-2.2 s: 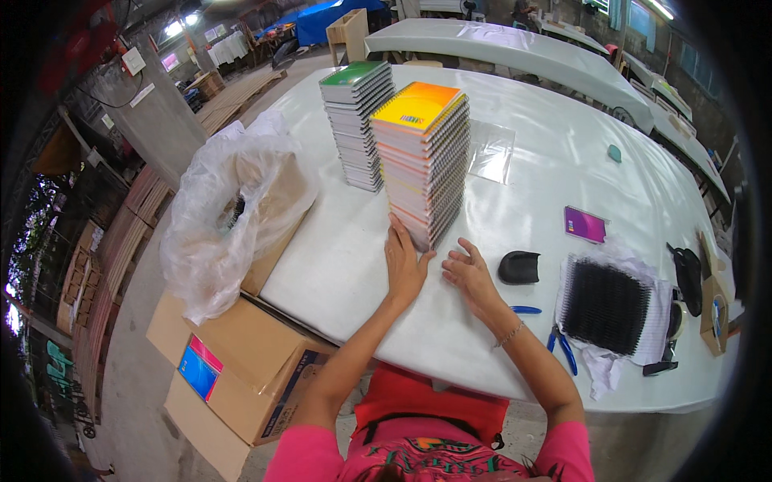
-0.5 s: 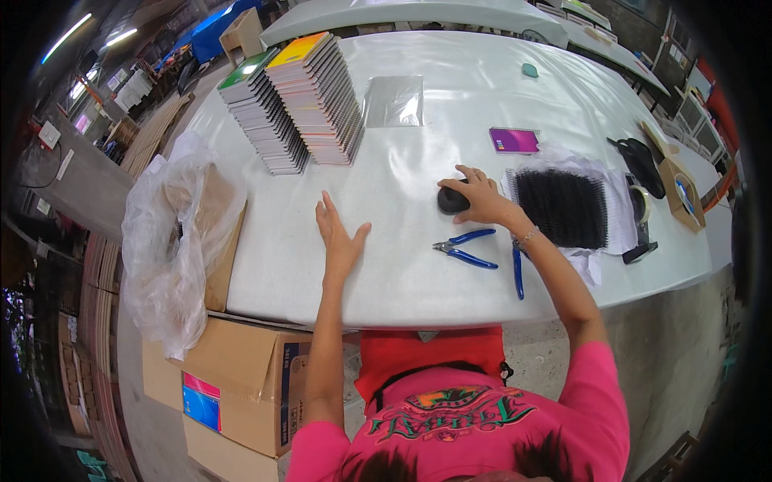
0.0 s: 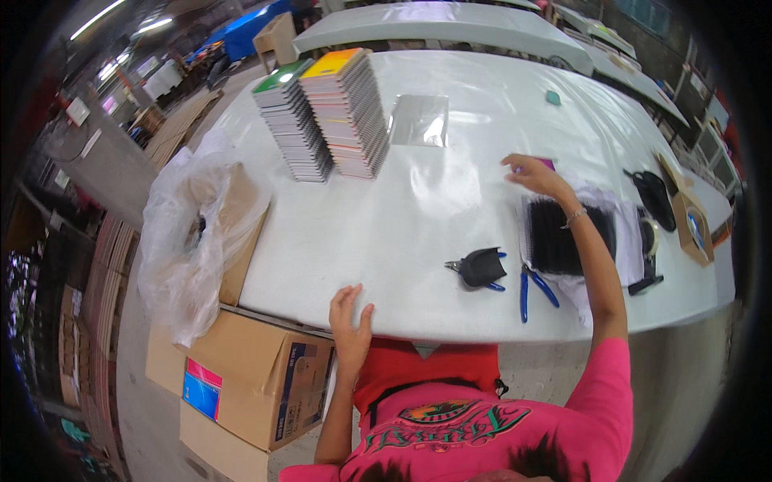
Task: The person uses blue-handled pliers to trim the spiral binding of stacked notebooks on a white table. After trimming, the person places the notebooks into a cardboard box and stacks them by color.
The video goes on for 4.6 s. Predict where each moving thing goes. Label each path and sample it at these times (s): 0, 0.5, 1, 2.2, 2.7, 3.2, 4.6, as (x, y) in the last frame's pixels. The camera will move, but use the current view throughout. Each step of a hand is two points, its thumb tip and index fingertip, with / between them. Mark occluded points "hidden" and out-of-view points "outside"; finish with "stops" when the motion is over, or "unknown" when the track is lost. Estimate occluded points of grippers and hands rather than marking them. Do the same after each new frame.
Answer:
flat purple card: (543, 165) (528, 175) hidden hidden hidden hidden hidden
cardboard box of notebooks: (245, 386) (245, 386) (245, 386) (238, 382) (234, 380) (237, 373) (241, 368)
left hand: (371, 308)/(361, 287) (393, 317)/(384, 299) (405, 307)/(393, 290) (245, 364)/(219, 361) (248, 290)/(229, 282) (267, 310)/(247, 300) (366, 362)/(349, 356)
right hand: (509, 184)/(503, 165) (539, 171)/(539, 156) (544, 138)/(545, 126) (406, 218)/(388, 212) (324, 296)/(304, 295) (238, 271)/(219, 276) (227, 273)/(223, 268)

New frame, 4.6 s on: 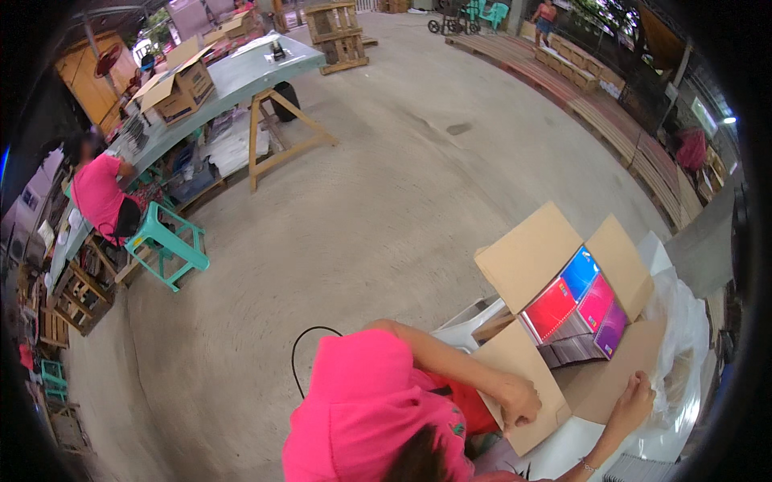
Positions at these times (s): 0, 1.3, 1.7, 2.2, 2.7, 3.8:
cardboard box of notebooks: (573, 328) (558, 327) (556, 326) (551, 329) hidden (542, 322)
bundle of red notebooks: (549, 310) (549, 310) (546, 310) (549, 305) (532, 299) (538, 298)
left hand: (498, 434)/(511, 423) (492, 363)/(527, 305) (494, 357)/(514, 287) (489, 352)/(509, 288) unknown
right hand: (634, 381)/(638, 377) (575, 344)/(551, 352) (567, 316)/(537, 314) (540, 299)/(530, 296) (518, 293)/(520, 309) (521, 292)/(527, 319)

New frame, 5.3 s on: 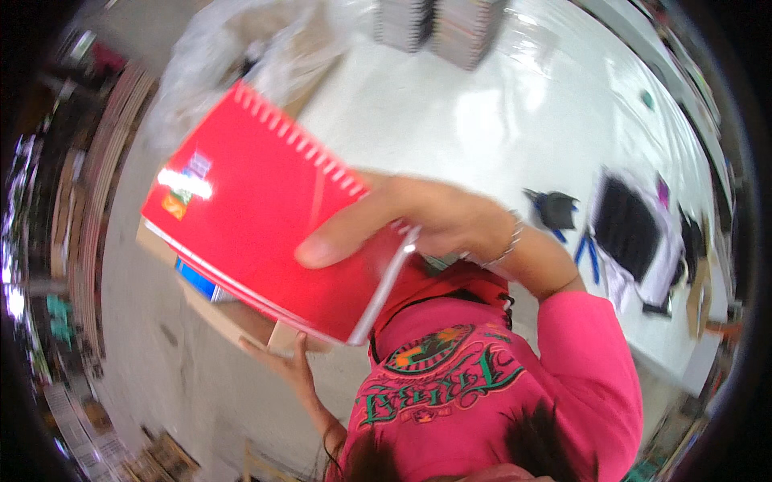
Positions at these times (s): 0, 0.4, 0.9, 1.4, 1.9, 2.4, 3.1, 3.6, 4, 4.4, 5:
cardboard box of notebooks: (235, 313) (251, 255) (251, 255) (252, 258) (258, 253) (251, 249) stops
bundle of red notebooks: (275, 217) (546, 117) (566, 109) (607, 129) stops
bundle of red notebooks: hidden (265, 292) (265, 292) (265, 292) (265, 292) (287, 291) (287, 301) (289, 303) (289, 303) (290, 302) (273, 297)
left hand: (303, 332)/(241, 339) (291, 327)/(234, 334) (289, 328)/(236, 337) (290, 329)/(237, 337) (313, 329)/(249, 338) (320, 324)/(255, 335) (323, 328)/(259, 339) stops
right hand: (307, 251)/(272, 220) (547, 136)/(566, 101) (566, 115)/(569, 109) (618, 122)/(608, 129) (372, 269)/(351, 245) (271, 295)/(296, 286) (293, 323)/(303, 316) (292, 321)/(305, 316) (292, 321)/(308, 314) (293, 318)/(305, 313) (269, 304)/(277, 302)

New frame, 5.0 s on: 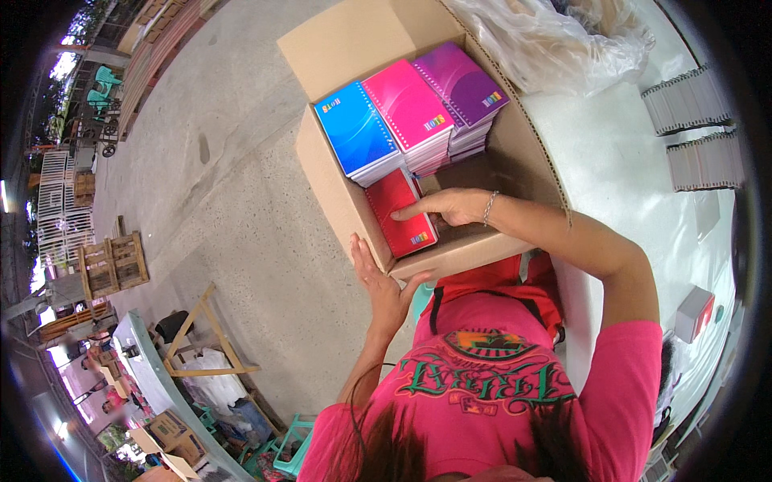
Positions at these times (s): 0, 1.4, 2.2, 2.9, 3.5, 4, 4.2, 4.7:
cardboard box of notebooks: (420, 147) (415, 158) (405, 154) (405, 161) (427, 152) (415, 146) (419, 147) (422, 144)
bundle of red notebooks: (401, 212) (675, 267) (718, 334) (710, 321) (708, 331) stops
left hand: (429, 275)/(358, 243) (408, 262)/(340, 231) (395, 253)/(334, 230) (401, 257)/(339, 225) (422, 268)/(354, 239) (435, 267)/(368, 239) (438, 269)/(373, 241) (438, 268)/(376, 239)
right hand: (394, 217)/(393, 215) (667, 268)/(689, 251) (726, 331)/(720, 321) (724, 322)/(711, 313) (503, 275)/(489, 248) (413, 208)/(426, 200) (403, 208)/(407, 220) (411, 193)/(413, 212)

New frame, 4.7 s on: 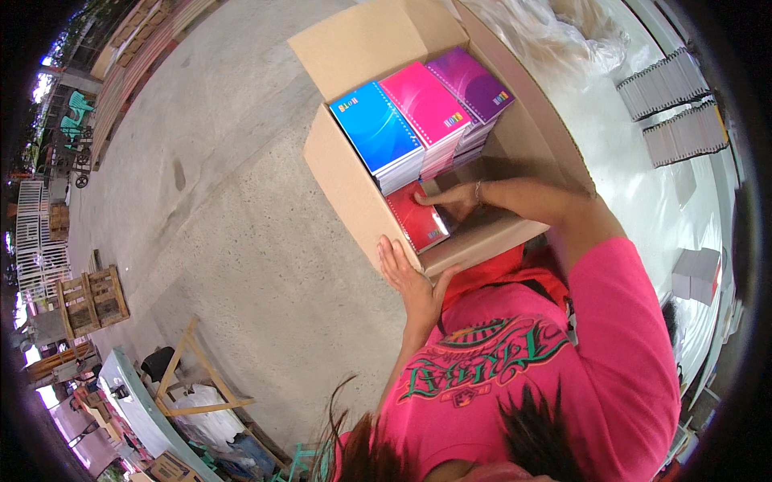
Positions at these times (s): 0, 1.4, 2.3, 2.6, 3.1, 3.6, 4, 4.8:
cardboard box of notebooks: (432, 145) (442, 137) hidden hidden (443, 125) (441, 137) (436, 163) (436, 163)
bundle of red notebooks: (419, 216) hidden hidden (456, 197) (454, 185) (490, 157) (530, 132) (557, 283)
left hand: (456, 265)/(393, 242) (472, 250)/(416, 221) unknown
right hand: (415, 197)/(413, 218) (435, 184)/(437, 201) (436, 188)/(435, 195) (440, 186)/(436, 191) (465, 169)/(449, 173) (519, 128)/(494, 133) (564, 128)/(548, 125) (557, 241)/(531, 218)

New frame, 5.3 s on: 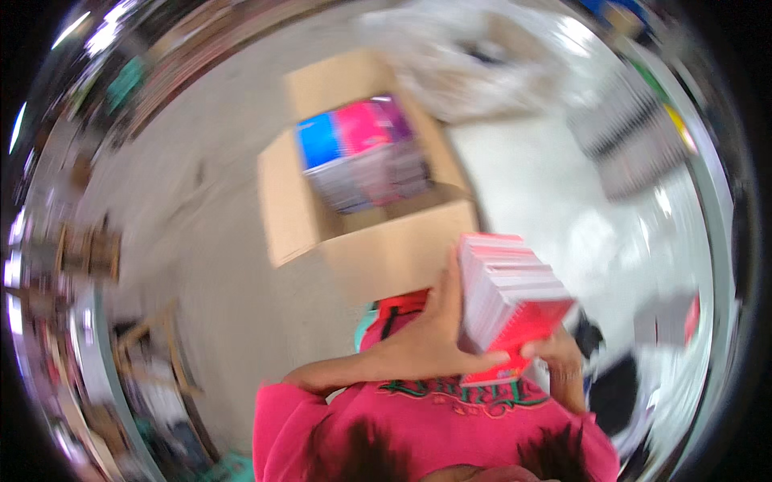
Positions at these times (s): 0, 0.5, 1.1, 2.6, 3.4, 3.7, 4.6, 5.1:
bundle of red notebooks: (649, 322) (649, 322) (649, 322) (649, 322) (652, 342) (654, 344) (667, 354) (688, 353)
bundle of red notebooks: (680, 319) (680, 319) (680, 319) (680, 319) (677, 340) (680, 342) (689, 354) (705, 351)
bundle of red notebooks: (509, 304) (610, 285) (600, 275) (715, 340) (707, 330) (707, 332) (706, 342) (713, 333)
left hand: (499, 362)/(447, 246) (564, 308)/(604, 225) (555, 293)/(581, 221) (727, 320)/(703, 304) (688, 300)/(678, 324) (686, 298)/(678, 326) (697, 290)/(688, 309) (723, 299)/(715, 300)
right hand: (518, 355)/(507, 304) (569, 326)/(610, 272) (563, 310)/(610, 262) (723, 339)/(705, 328) (681, 331)/(677, 316) (681, 333)/(678, 316) (701, 360)/(697, 333) unknown

